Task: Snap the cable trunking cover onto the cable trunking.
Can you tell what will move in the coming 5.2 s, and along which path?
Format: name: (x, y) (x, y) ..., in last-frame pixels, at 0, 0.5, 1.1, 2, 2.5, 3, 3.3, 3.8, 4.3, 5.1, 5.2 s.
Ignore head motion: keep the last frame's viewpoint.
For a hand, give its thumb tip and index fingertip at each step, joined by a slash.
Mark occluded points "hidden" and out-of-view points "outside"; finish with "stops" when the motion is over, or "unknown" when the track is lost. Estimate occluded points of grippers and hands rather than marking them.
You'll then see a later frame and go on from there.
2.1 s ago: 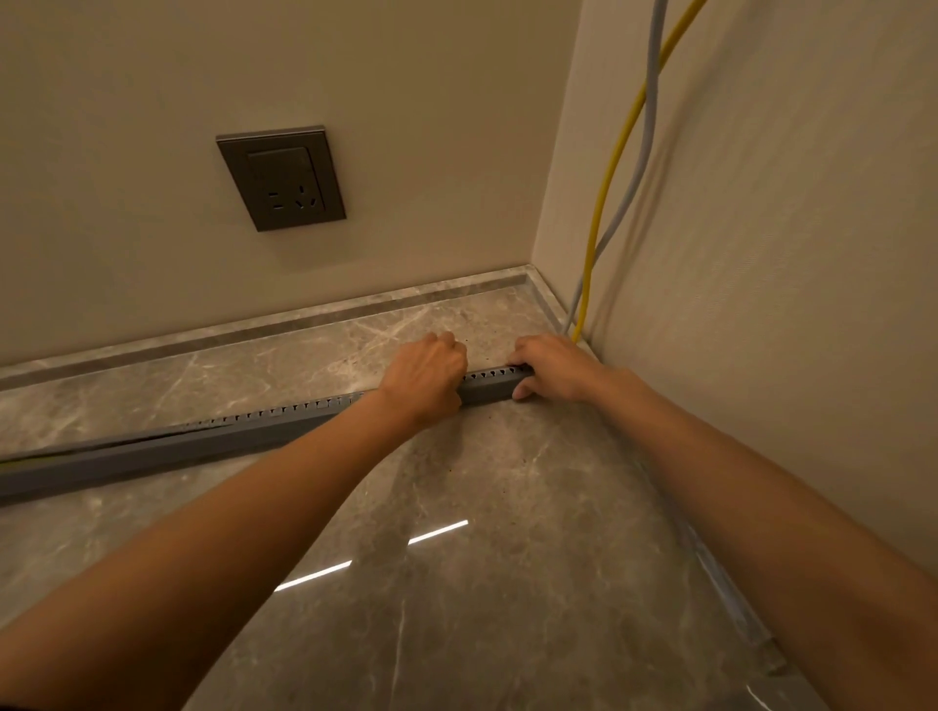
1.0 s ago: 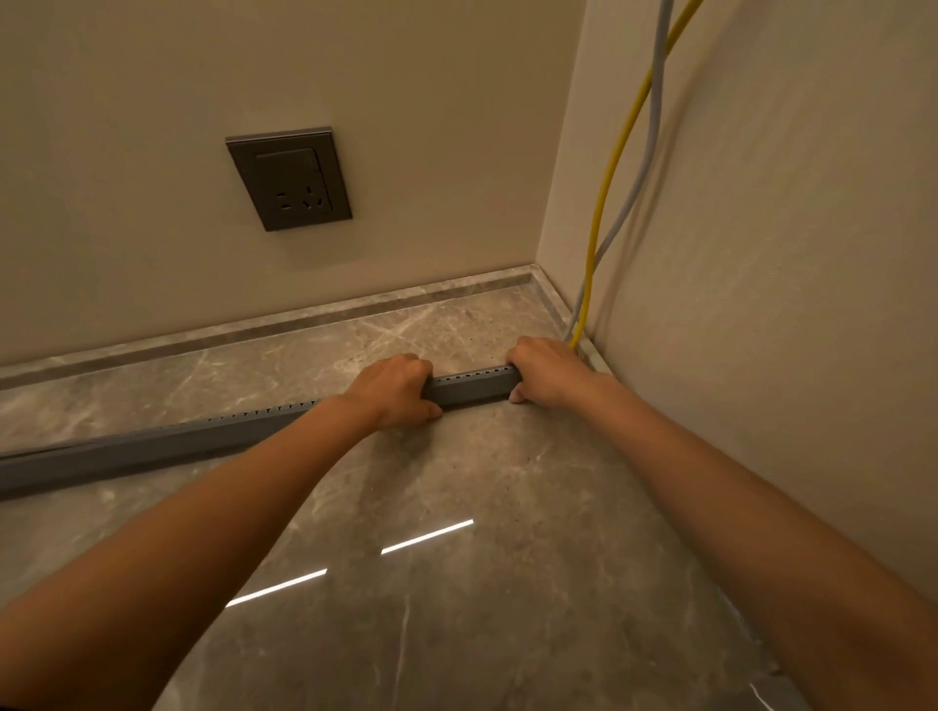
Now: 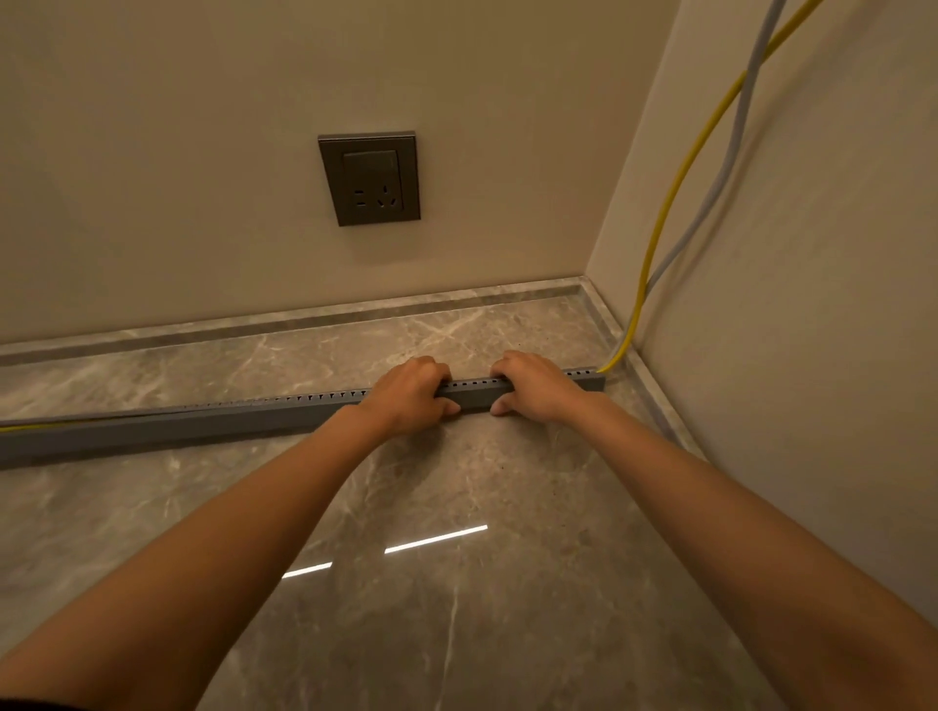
gray slotted cable trunking: (300, 397) (282, 403) (255, 403) (206, 412) (124, 422) (133, 420) (132, 418) (114, 419) (180, 413) (119, 419) (112, 420)
gray cable trunking cover: (300, 418) (282, 422) (244, 417) (197, 434) (85, 444) (106, 442) (102, 440) (87, 439) (181, 429) (118, 438) (112, 436)
left hand: (458, 401)/(446, 380) (426, 403)/(413, 389) (374, 413)/(360, 391) (327, 426)/(323, 399) (240, 435)/(238, 411) (250, 431)/(252, 407) (242, 425)/(252, 410) (228, 434)/(230, 411) (158, 442)/(163, 417) (88, 442)/(95, 424) (80, 440)/(86, 425)
right hand: (487, 406)/(492, 383) (445, 406)/(446, 388) (415, 411)/(430, 391) (352, 428)/(365, 397) (279, 437)/(296, 410) (286, 432)/(300, 402) (274, 427)/(296, 407) (257, 433)/(284, 407) (190, 441)/(213, 418) (133, 447)/(162, 429) (113, 446)/(148, 431)

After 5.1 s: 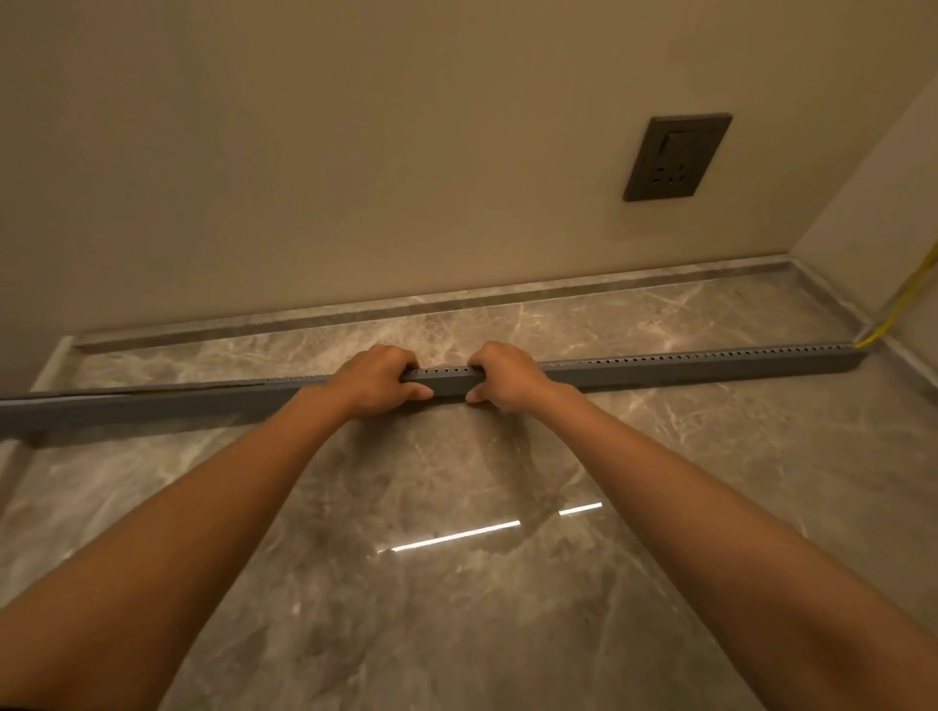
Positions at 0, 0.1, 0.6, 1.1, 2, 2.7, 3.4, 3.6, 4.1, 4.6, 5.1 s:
gray slotted cable trunking: (446, 371) (440, 371) (446, 373) (415, 372) (380, 368) (458, 364) (406, 365) (402, 365) (360, 370) (341, 371) (308, 374)
gray cable trunking cover: (446, 387) (440, 385) (450, 389) (412, 385) (377, 384) (463, 379) (408, 381) (404, 383) (361, 387) (342, 389) (309, 391)
left hand: (431, 388)/(417, 375) (425, 387)/(410, 377) (440, 383)/(425, 371) (393, 389)/(389, 379) (355, 395)/(353, 374) (336, 390)/(330, 375) (261, 389)/(256, 375) (260, 388)/(257, 376) (187, 400)/(180, 384) (181, 396)/(175, 385) (73, 417)/(73, 395)
right hand: (464, 394)/(474, 381) (450, 393)/(463, 383) (463, 391)/(477, 377) (410, 396)/(430, 380) (374, 391)/(389, 378) (352, 388)/(360, 374) (291, 385)/(307, 379) (293, 388)/(309, 379) (216, 398)/(244, 386) (200, 399)/(227, 388) (108, 408)/(139, 392)

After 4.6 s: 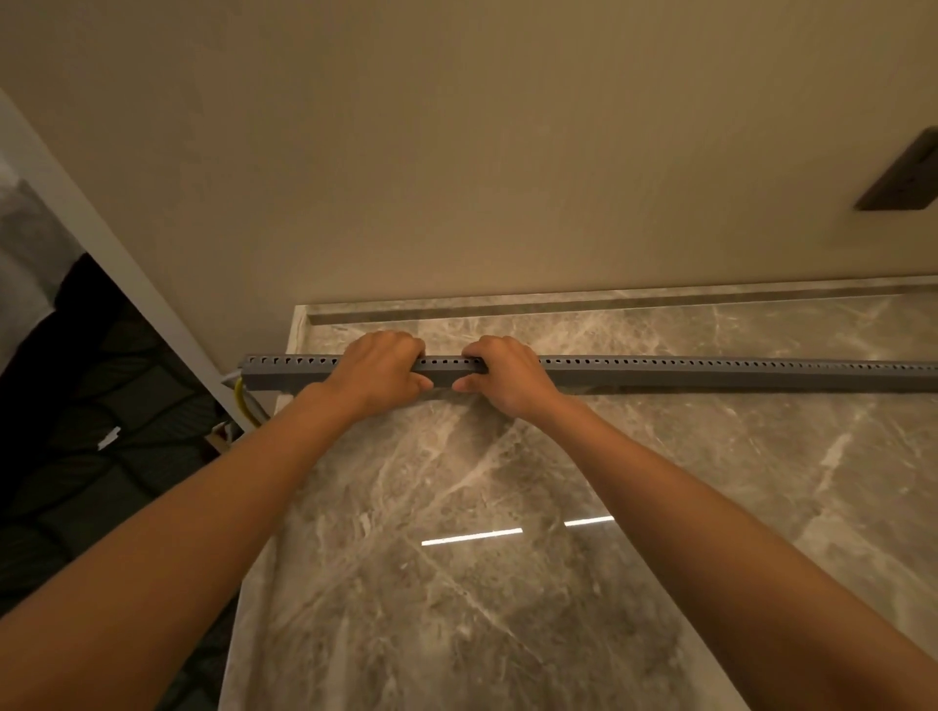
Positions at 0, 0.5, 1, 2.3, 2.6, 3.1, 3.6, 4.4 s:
gray slotted cable trunking: (594, 361) (570, 361) (540, 365) (566, 363) (651, 363) (647, 374) (669, 360) (640, 317)
gray cable trunking cover: (594, 378) (571, 378) (541, 383) (566, 380) (654, 380) (648, 359) (668, 346) (640, 303)
left hand: (431, 372)/(416, 361) (335, 385)/(326, 363) (335, 382)/(328, 362) (379, 375)/(383, 347) (504, 381)/(524, 352) (600, 361)/(599, 345) (624, 351)/(609, 333) (568, 350)/(582, 330)
right hand: (452, 377)/(465, 368) (371, 380)/(385, 366) (357, 383)/(364, 365) (420, 373)/(418, 352) (565, 382)/(563, 349) (696, 375)/(686, 346) (721, 354)/(704, 330) (691, 314)/(717, 307)

